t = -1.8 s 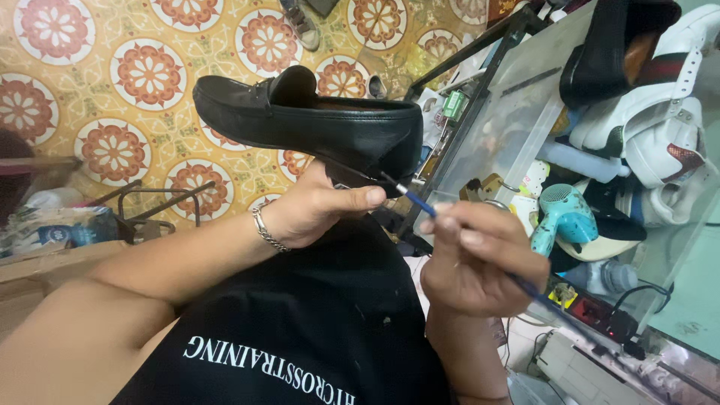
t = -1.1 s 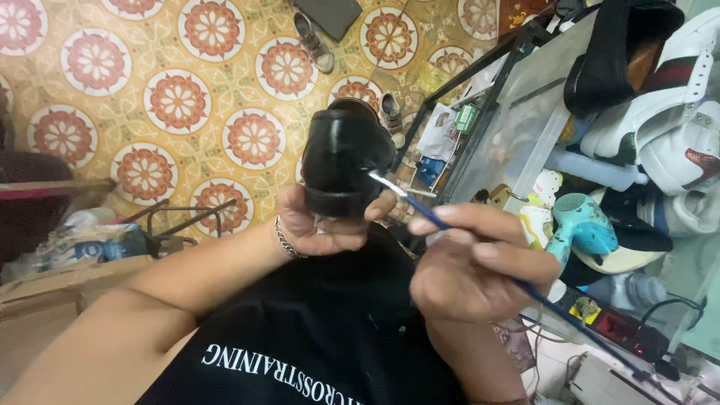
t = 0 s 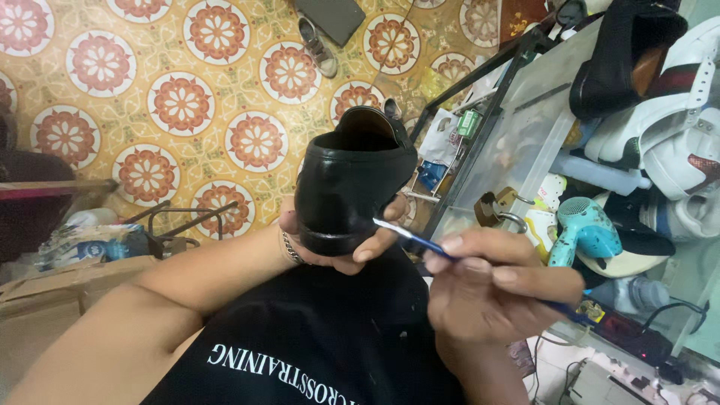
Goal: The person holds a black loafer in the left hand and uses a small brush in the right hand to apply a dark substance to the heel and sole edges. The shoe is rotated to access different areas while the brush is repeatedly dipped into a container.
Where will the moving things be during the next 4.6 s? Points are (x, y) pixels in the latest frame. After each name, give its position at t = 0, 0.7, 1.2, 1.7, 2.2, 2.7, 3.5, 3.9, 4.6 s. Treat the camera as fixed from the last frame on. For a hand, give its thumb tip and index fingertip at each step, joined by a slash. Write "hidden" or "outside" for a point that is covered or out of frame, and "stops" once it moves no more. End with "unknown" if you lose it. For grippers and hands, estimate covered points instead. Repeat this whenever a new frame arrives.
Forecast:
thin blue paintbrush: (518, 286) (532, 253) (523, 269) (522, 268) (520, 278) (507, 291) (496, 296) (508, 288) (494, 303)
left hand: (273, 226)/(391, 210) (273, 226)/(389, 212) (265, 231)/(394, 194) (275, 215)/(379, 205) (279, 214)/(387, 192) (286, 208)/(383, 200) (289, 210)/(388, 197) (296, 211)/(387, 190) (311, 213)/(397, 194)
right hand: (471, 265)/(505, 276) (491, 212)/(527, 242) (466, 243)/(499, 257) (474, 256)/(498, 257) (470, 246)/(499, 267) (456, 256)/(484, 280) (436, 257)/(468, 283) (457, 248)/(483, 275) (446, 269)/(473, 295)

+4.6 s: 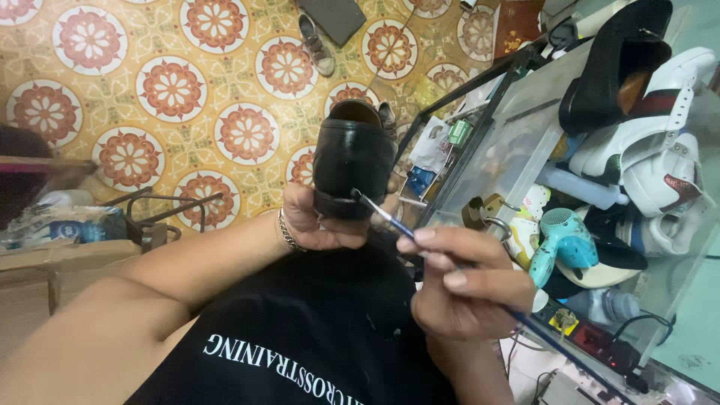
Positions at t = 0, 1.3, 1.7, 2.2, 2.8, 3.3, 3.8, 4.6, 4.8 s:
black leather loafer: (353, 158) (353, 165) (353, 167) (359, 166) (360, 164) (359, 164) (360, 159) (352, 143) (346, 144)
thin blue paintbrush: (484, 290) (518, 268) (513, 262) (517, 258) (535, 268) (525, 275) (516, 285) (504, 291) (499, 286)
left hand: (305, 199)/(391, 188) (305, 208)/(389, 186) (305, 207)/(386, 183) (315, 211)/(393, 196) (320, 212)/(361, 207) (322, 213)/(361, 196) (331, 210)/(361, 190) (354, 197)/(351, 197) (363, 199)/(356, 198)
right hand: (439, 256)/(464, 282) (474, 225)/(504, 252) (461, 221)/(491, 247) (471, 217)/(500, 240) (492, 225)/(519, 251) (482, 231)/(505, 257) (476, 237)/(502, 265) (456, 234)/(481, 264) (455, 232)/(478, 258)

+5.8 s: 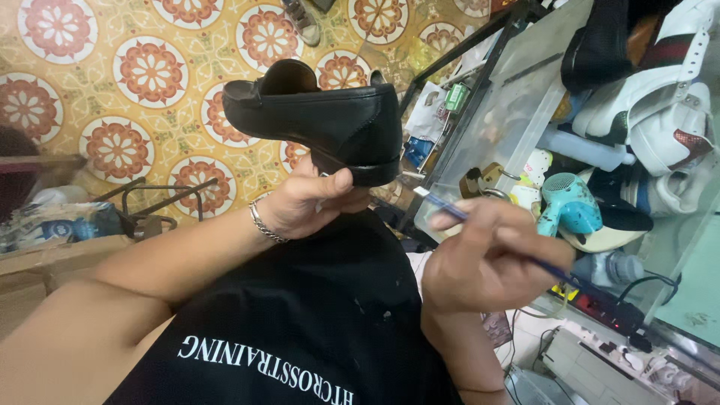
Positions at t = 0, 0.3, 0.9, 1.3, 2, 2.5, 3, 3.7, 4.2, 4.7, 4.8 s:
black leather loafer: (321, 121) (328, 120) (328, 125) (321, 123) (312, 120) (307, 118) (303, 118) (304, 123) (315, 131) (319, 122) (318, 123)
thin blue paintbrush: (523, 254) (529, 253) (506, 272) (529, 270) (500, 278) (503, 279) (525, 270) (531, 251) (557, 236) (524, 262) (508, 259)
left hand: (350, 181)/(335, 185) (339, 177)/(349, 171) (333, 180)/(342, 176) (341, 180)/(339, 183) (363, 188)/(357, 176) (371, 186)/(379, 158) (368, 186)/(374, 142) (357, 204)/(376, 160) (350, 213)/(375, 168) (344, 183)/(339, 184) (346, 183)/(337, 186)
right hand: (486, 199)/(512, 237) (495, 201)/(507, 240) (450, 219)/(476, 248) (490, 204)/(508, 241) (437, 216)/(470, 246) (436, 216)/(470, 244) (459, 203)/(496, 234) (474, 197)/(504, 232) (515, 187)/(537, 222) (470, 207)/(496, 236) (452, 206)/(479, 232)

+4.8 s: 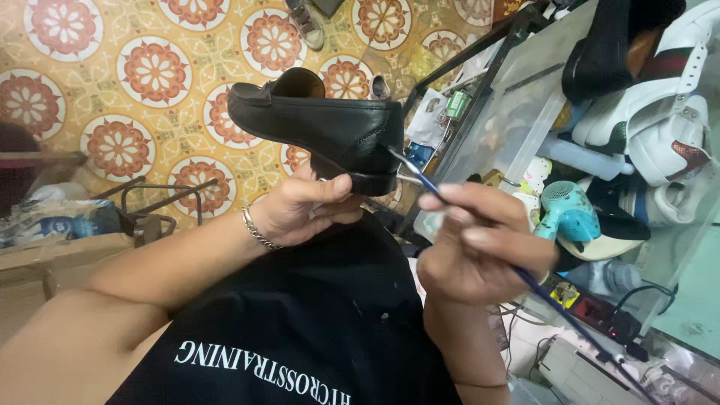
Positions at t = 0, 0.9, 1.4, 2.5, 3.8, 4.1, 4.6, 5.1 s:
black leather loafer: (324, 126) (322, 123) (319, 121) (337, 129) (324, 217) (323, 250) (320, 288) (322, 312)
thin blue paintbrush: (512, 264) (504, 282) (502, 279) (546, 240) (415, 211) (465, 246) (480, 292) (469, 332)
left hand: (350, 187)/(341, 189) (357, 186)/(344, 184) (363, 185)/(341, 182) (305, 168)/(372, 165) (324, 269)/(313, 189) (337, 283)/(317, 240) (338, 318)/(312, 291) (340, 340)/(314, 308)
right hand: (457, 211)/(483, 237) (461, 232)/(483, 258) (453, 229)/(473, 253) (460, 229)/(516, 208) (341, 249)/(375, 199) (430, 239)/(432, 225) (446, 281)/(468, 278) (429, 322)/(453, 327)

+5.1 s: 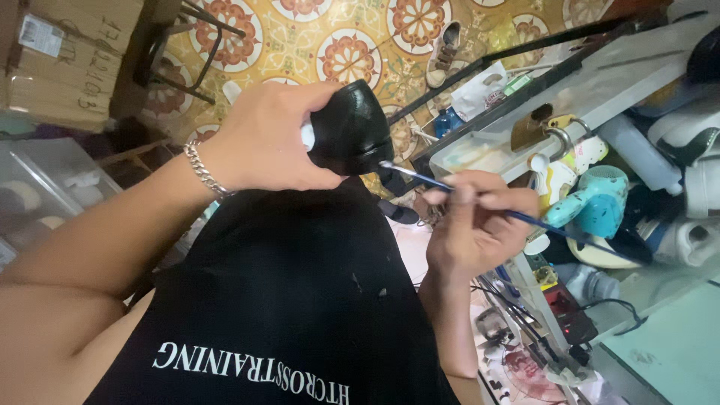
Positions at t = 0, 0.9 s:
thin blue paintbrush: (506, 211) (527, 205)
left hand: (347, 174)/(337, 125) (344, 166)/(355, 109)
right hand: (465, 185)/(489, 201) (475, 173)/(500, 195)

